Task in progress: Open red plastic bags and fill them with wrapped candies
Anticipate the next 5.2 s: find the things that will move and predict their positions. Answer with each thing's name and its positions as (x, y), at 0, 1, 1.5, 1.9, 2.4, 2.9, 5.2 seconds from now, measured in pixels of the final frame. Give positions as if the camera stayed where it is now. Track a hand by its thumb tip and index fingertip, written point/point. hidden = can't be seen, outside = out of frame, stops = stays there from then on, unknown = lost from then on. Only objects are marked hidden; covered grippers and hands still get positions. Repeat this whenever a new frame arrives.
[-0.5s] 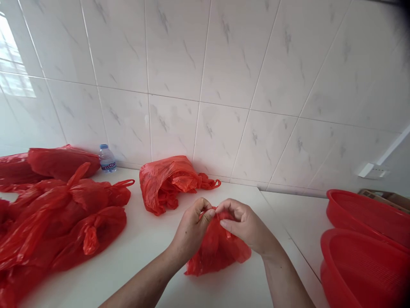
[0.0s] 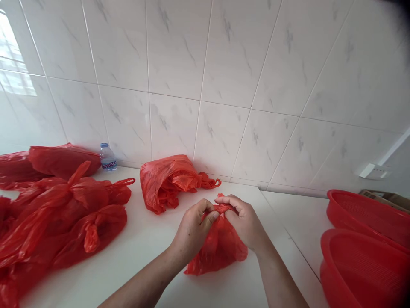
red plastic bag: (217, 244) hidden hidden (213, 236) (212, 239) (220, 251) (33, 171)

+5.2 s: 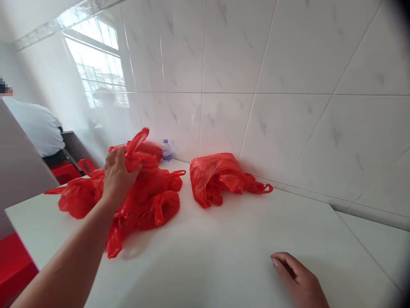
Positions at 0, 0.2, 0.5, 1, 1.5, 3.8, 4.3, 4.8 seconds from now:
red plastic bag: (133, 157) (123, 183) stops
red plastic bag: hidden hidden hidden (210, 187) (249, 214) (261, 240) (260, 243) (266, 266)
left hand: (144, 164)/(134, 156) (151, 180)/(144, 178) (185, 187)/(187, 182) (218, 205)/(223, 198) (248, 244)/(253, 238) (237, 242)/(248, 235) (232, 227)/(243, 229) unknown
right hand: (274, 262)/(273, 264) (272, 260)/(271, 265) (259, 240)/(256, 232) (252, 229)/(249, 220) (258, 222)/(262, 208) unknown

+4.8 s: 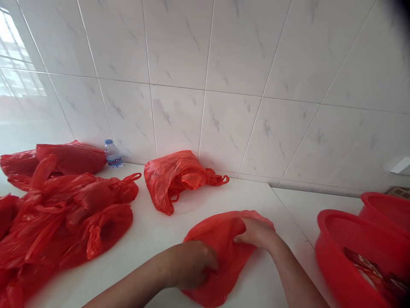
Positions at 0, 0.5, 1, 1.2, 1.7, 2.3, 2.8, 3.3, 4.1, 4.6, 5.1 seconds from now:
red plastic bag: (223, 252) (220, 239) (222, 246) (223, 248) (228, 251) (227, 252) (229, 255) (230, 256) (226, 244) stops
handful of wrapped candies: (372, 274) (372, 274) (372, 274) (372, 274) (372, 274) (350, 269) (342, 267) (351, 214) (221, 234) stops
red and white wrapped candy: hidden hidden hidden hidden outside outside outside outside outside (317, 280) (271, 253)
right hand: (239, 240)/(237, 233) (227, 215)/(223, 204) (239, 211)/(240, 221) (243, 207)/(242, 211) (233, 283)/(223, 246) unknown

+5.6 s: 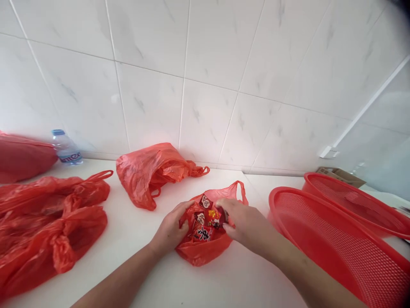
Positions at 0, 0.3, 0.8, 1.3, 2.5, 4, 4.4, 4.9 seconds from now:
red plastic bag: (208, 228) (208, 231) (212, 236) (240, 217) (240, 241) (219, 241) (219, 247) (217, 248)
red and white wrapped candy: (222, 216) (219, 226) (215, 224) hidden hidden hidden hidden hidden
left hand: (184, 223)/(197, 203) (186, 217)/(196, 205) (170, 248)/(185, 240) (175, 162)/(171, 156) (226, 235)/(226, 228) (193, 206)/(194, 208) (210, 216)/(207, 208) (193, 204)/(199, 204)
right hand: (233, 223)/(219, 211) (239, 202)/(244, 184) (228, 190)/(232, 196) (277, 172)/(273, 176) (223, 196)/(229, 208) (218, 195)/(211, 187) (202, 211)/(207, 216) (212, 208)/(199, 211)

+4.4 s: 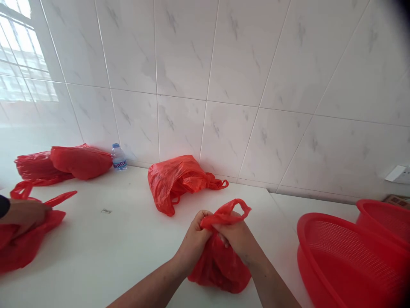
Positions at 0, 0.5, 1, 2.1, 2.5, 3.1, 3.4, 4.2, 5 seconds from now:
red plastic bag: (220, 257) (218, 257) (218, 262) (222, 267) (168, 248) (53, 208) stops
red plastic bag: (215, 182) (215, 182) (215, 182) (215, 182) (215, 182) (215, 182) (215, 182) (211, 191) (223, 221)
left hand: (221, 229)/(219, 220) (206, 214)/(212, 215) (213, 220)/(212, 222) (215, 299)/(220, 285) unknown
right hand: (213, 222)/(218, 228) (223, 221)/(210, 221) (221, 221)/(215, 215) (232, 217)/(229, 218) (230, 220)/(227, 219) (226, 216)/(224, 210) (217, 204)/(221, 192) (217, 209)/(215, 198) (256, 236)/(250, 236)

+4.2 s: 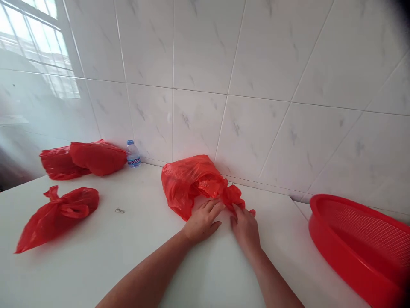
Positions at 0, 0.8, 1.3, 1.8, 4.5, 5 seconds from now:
red plastic bag: (233, 198) (253, 241) (253, 229) (271, 249) (247, 276) (259, 287)
left hand: (217, 223)/(226, 208) (234, 240)/(235, 240) (214, 227)/(224, 225) (209, 220)/(212, 216) unknown
right hand: (236, 217)/(234, 204) (289, 258)/(281, 257) (291, 253)/(291, 253) (310, 249)/(301, 248) (264, 273)/(255, 262) (283, 278)/(270, 262)

